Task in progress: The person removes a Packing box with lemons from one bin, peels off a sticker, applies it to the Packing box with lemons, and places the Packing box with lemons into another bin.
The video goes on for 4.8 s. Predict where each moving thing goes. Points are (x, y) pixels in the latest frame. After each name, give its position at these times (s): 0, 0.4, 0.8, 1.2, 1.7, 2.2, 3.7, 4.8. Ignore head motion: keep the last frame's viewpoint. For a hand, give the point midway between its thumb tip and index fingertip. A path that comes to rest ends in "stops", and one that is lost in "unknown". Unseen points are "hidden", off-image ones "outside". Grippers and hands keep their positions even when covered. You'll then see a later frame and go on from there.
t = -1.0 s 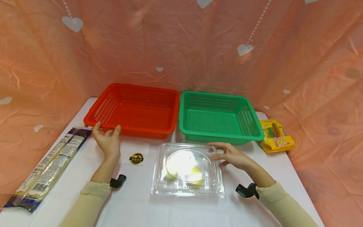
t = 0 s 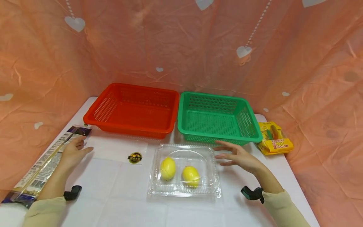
round black and gold sticker: (135, 158) (142, 158) (129, 158) (174, 141) (199, 148) (193, 151) (182, 145) (196, 141)
white sticker backing sheet: (113, 151) (119, 152) (96, 148) (139, 131) (169, 135) (162, 132) (141, 133) (118, 152)
left hand: (86, 143) (87, 145) (67, 143) (101, 128) (132, 126) (178, 153) (171, 152) (125, 157)
right hand: (216, 149) (220, 150) (221, 147) (201, 147) (189, 150) (182, 151) (183, 152) (201, 145)

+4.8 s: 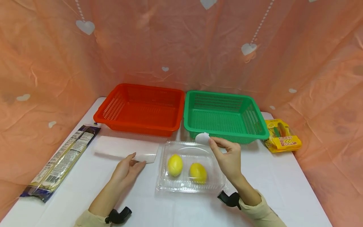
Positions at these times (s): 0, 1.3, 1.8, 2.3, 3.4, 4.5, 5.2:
round black and gold sticker: (202, 138) (195, 150) (194, 157) (194, 160) stops
left hand: (133, 154) (190, 148) (189, 152) (188, 160) (189, 151) (188, 149) (165, 143)
right hand: (207, 141) (195, 151) (196, 157) (195, 160) (193, 152) (204, 144) (265, 132)

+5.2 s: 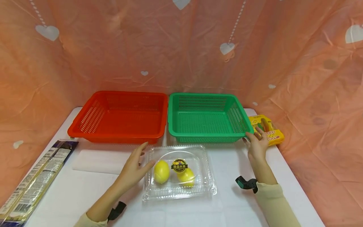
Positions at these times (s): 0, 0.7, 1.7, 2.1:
clear plastic box with two lemons: (179, 172) (179, 172) (197, 134) (215, 107)
round black and gold sticker: (179, 166) (180, 166) (195, 128) (215, 100)
left hand: (150, 152) (150, 161) (165, 121) (187, 95)

